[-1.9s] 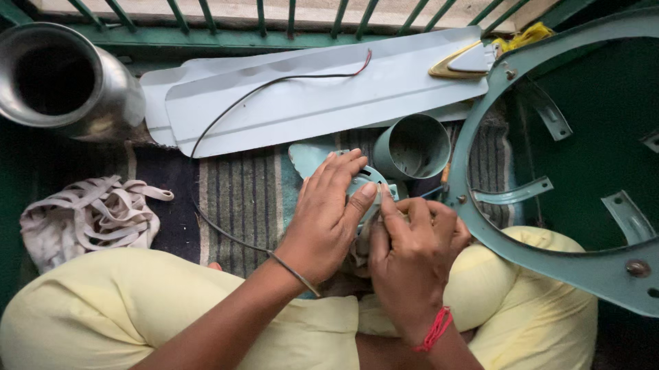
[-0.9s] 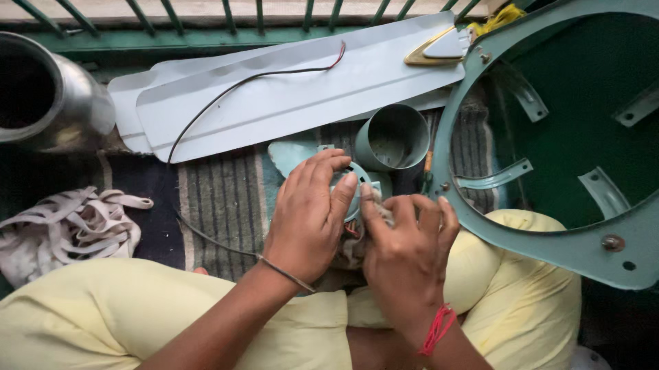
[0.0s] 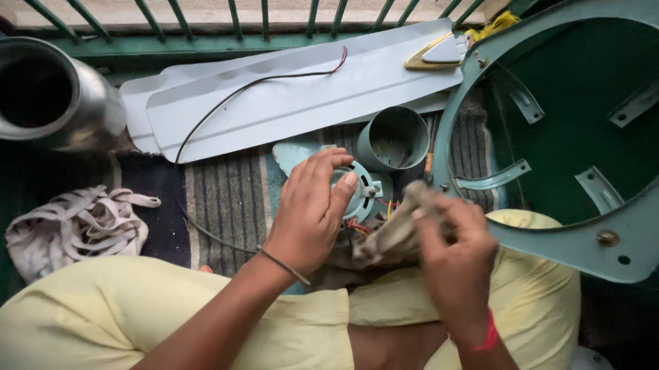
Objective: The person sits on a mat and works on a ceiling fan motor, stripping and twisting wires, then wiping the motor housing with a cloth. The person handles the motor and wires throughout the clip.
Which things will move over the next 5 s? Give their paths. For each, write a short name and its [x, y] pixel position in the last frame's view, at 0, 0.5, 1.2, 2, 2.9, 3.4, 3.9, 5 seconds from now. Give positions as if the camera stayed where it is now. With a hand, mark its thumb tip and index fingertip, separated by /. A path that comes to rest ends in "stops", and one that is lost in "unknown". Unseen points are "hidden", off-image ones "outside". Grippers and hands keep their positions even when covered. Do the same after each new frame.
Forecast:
teal fan motor with blades and wires: [348, 192] [349, 187] [341, 191] [341, 192] [339, 186] [342, 189] [338, 196] [329, 198]
beige wiping cloth: [391, 234] [354, 245] [359, 240] [349, 239] [363, 219] [354, 224] [355, 244] [263, 209]
left hand: [352, 178]/[347, 159] [351, 177]/[346, 159] [354, 183]/[339, 161] [355, 183]/[343, 163] [356, 178]/[334, 157] [356, 177]/[336, 154] [354, 186]/[336, 164] [283, 174]/[283, 165]
right hand: [418, 220]/[415, 188] [368, 221]/[362, 190] [383, 230]/[368, 204] [375, 234]/[357, 209] [387, 244]/[347, 207] [376, 241]/[340, 206] [397, 257]/[368, 217] [322, 203]/[356, 129]

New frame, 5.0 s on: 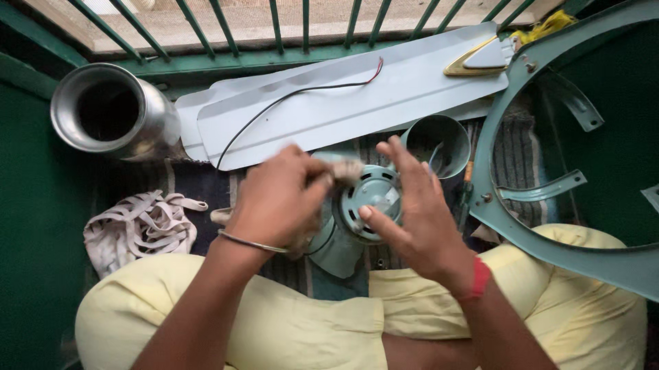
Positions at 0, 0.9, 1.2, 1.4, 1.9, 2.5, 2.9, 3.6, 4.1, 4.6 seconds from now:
beige wiping cloth: [309, 211] [284, 207] [267, 207] [270, 202] [273, 208] [280, 214] [307, 193] [270, 212] stops
left hand: [329, 178]/[329, 169] [355, 223]/[355, 181] [346, 211]/[352, 170] [372, 157]/[374, 122] [336, 216]/[335, 176] [324, 238]/[344, 223] [298, 159]/[301, 134] [345, 221]/[336, 191] [343, 218]/[342, 184] [346, 158]/[365, 158]
right hand: [365, 207]/[402, 136] [398, 174]/[390, 160] [393, 176]/[382, 165] [394, 175]/[385, 165] [398, 173]/[388, 166] [394, 167]/[384, 163] [352, 197]/[372, 155] [376, 186]/[377, 162] [379, 178]/[379, 164] [375, 182]/[378, 166]

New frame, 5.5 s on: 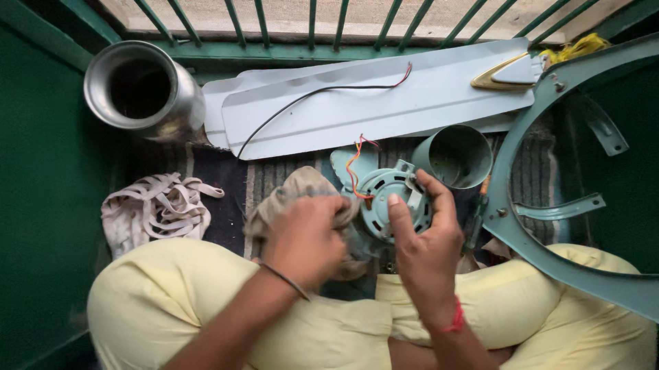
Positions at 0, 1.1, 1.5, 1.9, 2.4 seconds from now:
teal fan motor with blades and wires: [392, 206] [379, 208] [379, 214] [381, 212] [377, 208]
beige wiping cloth: [299, 200] [266, 199] [305, 229] [270, 200] [314, 195]
left hand: [334, 230]/[346, 214] [359, 183]/[376, 170] [358, 184]/[374, 159] [366, 170]/[367, 158] [328, 136]/[332, 121]
right hand: [396, 200]/[422, 174] [380, 189]/[391, 180] [383, 193]/[394, 187] [383, 190]/[393, 184] [380, 189]/[391, 181]

